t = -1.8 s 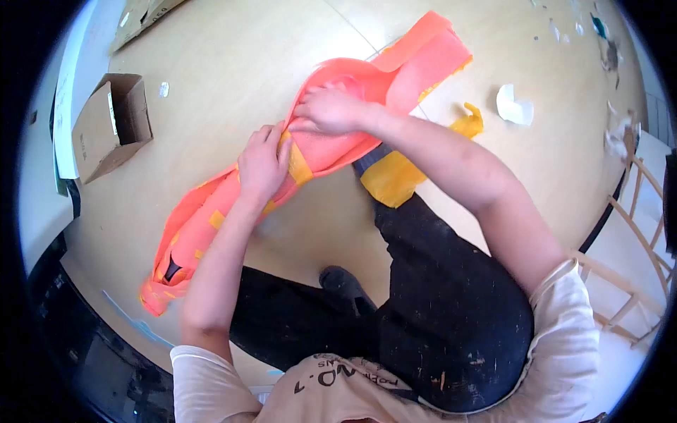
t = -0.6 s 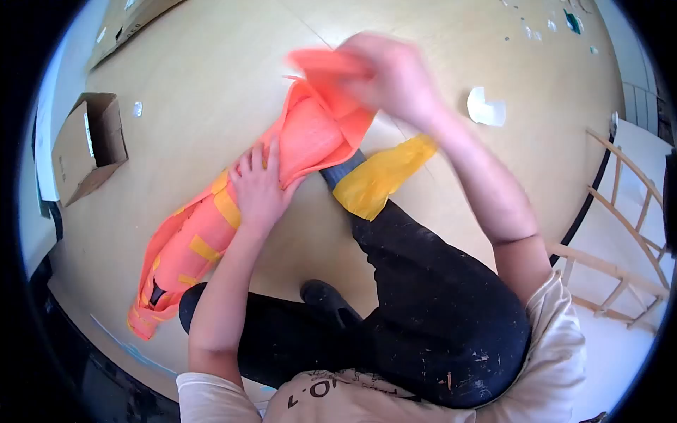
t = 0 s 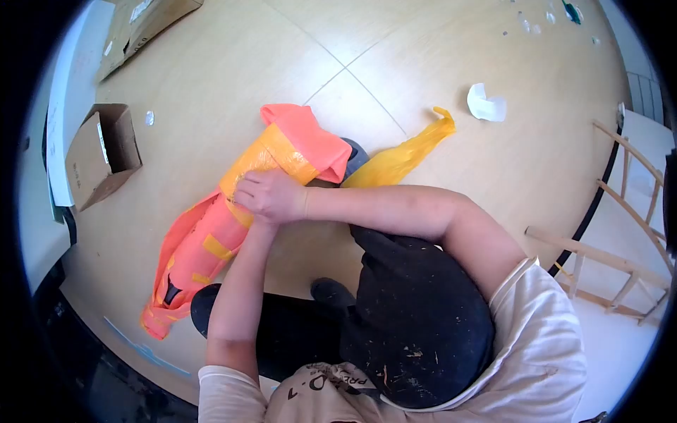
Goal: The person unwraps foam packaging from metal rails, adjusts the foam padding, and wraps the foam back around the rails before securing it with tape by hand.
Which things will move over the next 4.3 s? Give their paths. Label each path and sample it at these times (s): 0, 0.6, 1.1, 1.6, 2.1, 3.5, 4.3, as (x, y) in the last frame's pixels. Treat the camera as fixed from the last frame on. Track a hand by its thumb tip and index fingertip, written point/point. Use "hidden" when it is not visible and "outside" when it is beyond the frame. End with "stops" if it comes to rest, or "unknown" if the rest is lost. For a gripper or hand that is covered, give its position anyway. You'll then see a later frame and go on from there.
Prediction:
long bundle wrapped in pink foam: (235, 206) (241, 201) (235, 206) (228, 210) (216, 233) (217, 226) (217, 223)
wide crumpled sheet of yellow tape: (394, 162) (394, 162) (391, 173) (360, 120) (228, 202) (216, 129) (267, 184)
left hand: (284, 180)/(272, 164) (256, 182)/(264, 157) (280, 190)/(262, 152) (279, 190)/(263, 151) (271, 186)/(252, 161) (272, 186)/(217, 168) (263, 188)/(245, 144)
right hand: (249, 208)/(247, 201) (270, 219)/(262, 205) (404, 177)/(390, 164) (372, 112)/(370, 118) (269, 160)/(235, 169) (243, 137)/(262, 137) (315, 207)/(303, 203)

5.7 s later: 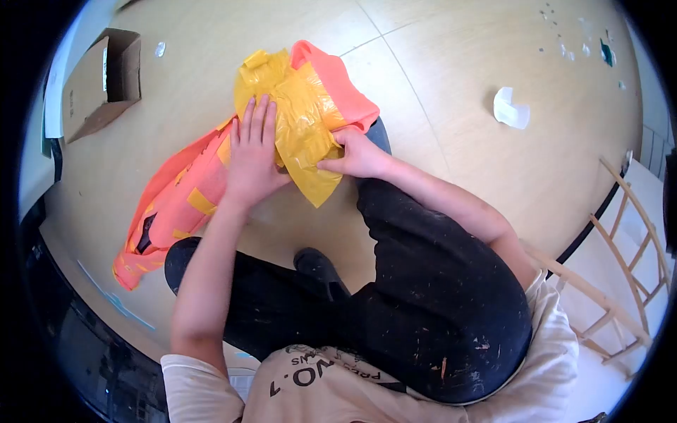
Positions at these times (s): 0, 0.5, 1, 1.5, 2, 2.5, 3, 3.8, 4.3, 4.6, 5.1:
long bundle wrapped in pink foam: (224, 166) (224, 163) (223, 162) (224, 161) (234, 152) (235, 176) (234, 184) (237, 187) (232, 188) (225, 189) (243, 197)
wide crumpled sheet of yellow tape: (298, 125) (295, 112) (293, 97) (297, 95) (284, 98) (304, 131) (311, 159) (302, 159) (310, 161) stops
left hand: (289, 158)/(276, 101) (271, 126)/(273, 98) (297, 139)/(273, 86) (302, 133)/(274, 80) (266, 63)/(237, 34) (296, 116)/(290, 109) (297, 146)/(295, 137) (295, 118)/(281, 127) (299, 132)/(297, 114) (307, 135)/(296, 109) (274, 129)/(262, 134)
right hand: (319, 167)/(313, 151) (314, 155)/(315, 148) (318, 136)/(327, 129) (327, 176)/(324, 175) (323, 132)/(318, 126) (385, 114)/(363, 136) (339, 136)/(327, 124) (319, 161)/(313, 136) (321, 164)/(325, 126) (326, 162)/(325, 126) (314, 129)/(298, 115)

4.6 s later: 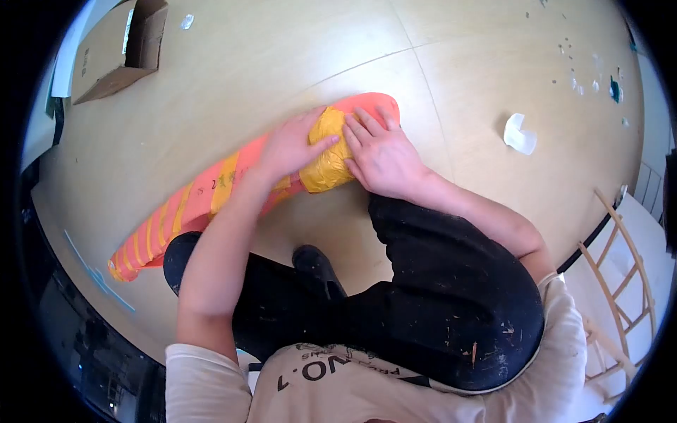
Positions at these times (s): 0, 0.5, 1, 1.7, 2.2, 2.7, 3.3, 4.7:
long bundle wrapped in pink foam: (241, 172) (255, 185) (257, 183) (254, 173) (253, 171) (250, 174) (248, 174) (253, 171)
long strip of yellow tape: hidden hidden hidden (326, 222) (325, 249) (252, 221) (257, 163) (265, 191)
left hand: (331, 131)/(322, 105) (298, 121)/(282, 123) (299, 129)/(296, 130) (318, 257)/(317, 251) (322, 299)/(322, 296) (213, 253)/(222, 238) (274, 249)/(248, 200) (258, 204)/(257, 196)
right hand: (348, 159)/(351, 124) (338, 126)/(322, 110) (339, 129)/(327, 112) (329, 127)/(318, 107) (349, 166)/(319, 119) stops

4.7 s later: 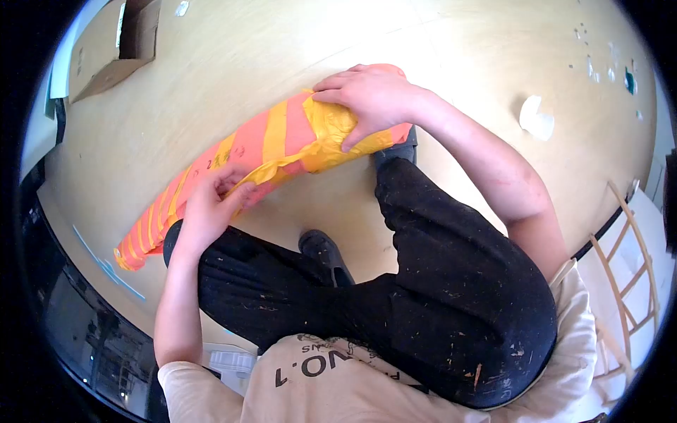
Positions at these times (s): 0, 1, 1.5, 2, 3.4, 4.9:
long bundle wrapped in pink foam: (250, 153) (251, 160) (248, 152) (241, 165) (247, 157) (247, 157)
wide crumpled sheet of yellow tape: (331, 132) (338, 134) (336, 126) (348, 128) (347, 108) (347, 108)
long strip of yellow tape: (259, 174) (171, 132) (64, 122) (114, 75) (333, 188) (415, 152)
left hand: (251, 189)/(251, 179) (96, 146)/(91, 154) unknown
right hand: (349, 142)/(317, 93) (351, 146)/(317, 94) (351, 143)/(317, 91) (365, 138)/(345, 87) (483, 135)/(502, 127) (411, 177)/(390, 163)

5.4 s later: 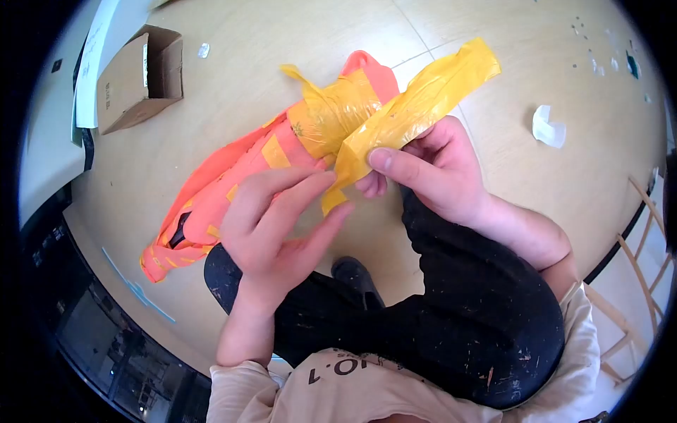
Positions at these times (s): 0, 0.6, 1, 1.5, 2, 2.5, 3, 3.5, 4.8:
long strip of yellow tape: (394, 122) (375, 129) (369, 138) (360, 146) (366, 150) (358, 154) (373, 140) (376, 134) (367, 142)
left hand: (337, 204)/(324, 176) (347, 192)/(330, 165) (340, 197)/(328, 171) (344, 191)/(329, 169) (347, 174)/(343, 162) (327, 166)/(326, 164) (335, 177)/(330, 179) (352, 176)/(351, 162) (351, 191)/(346, 182)
right hand: (380, 157)/(359, 151) (405, 117)/(378, 126) (410, 106)/(376, 118) (370, 182)/(352, 167) (359, 173)/(361, 164) (356, 181)/(347, 156) (369, 165)/(361, 145) (372, 164)/(359, 153) (380, 204)/(368, 190)

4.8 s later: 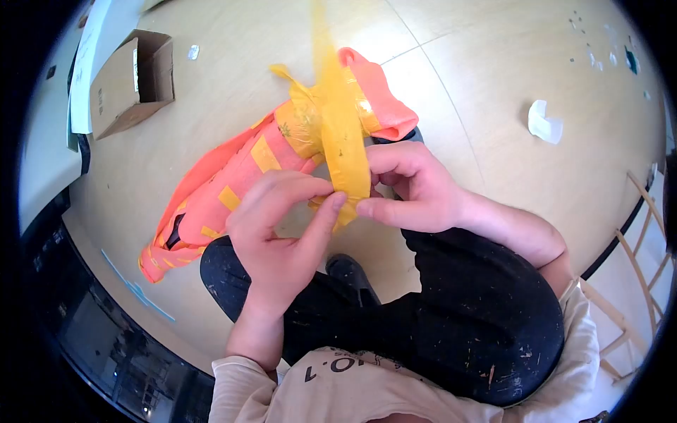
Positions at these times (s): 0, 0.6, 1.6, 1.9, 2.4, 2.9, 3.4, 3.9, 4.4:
long strip of yellow tape: (345, 148) (359, 121) (391, 121) (378, 111) (376, 120) (372, 137) (336, 155) (335, 155) (342, 145)
left hand: (331, 197)/(324, 189) (328, 193)/(321, 187) (325, 169)/(316, 163) (312, 168)/(306, 163) (332, 195)/(328, 176) (324, 215)/(318, 196) (319, 213)/(312, 197) (323, 226)/(311, 199) (326, 195)/(313, 191)
right hand: (359, 211)/(347, 196) (355, 172)/(358, 178) (357, 176)/(349, 165) (345, 189)/(342, 141) (361, 148)/(346, 133) (428, 90)/(395, 82) (358, 173)/(322, 151) (347, 172)/(327, 151) (357, 166)/(339, 137)

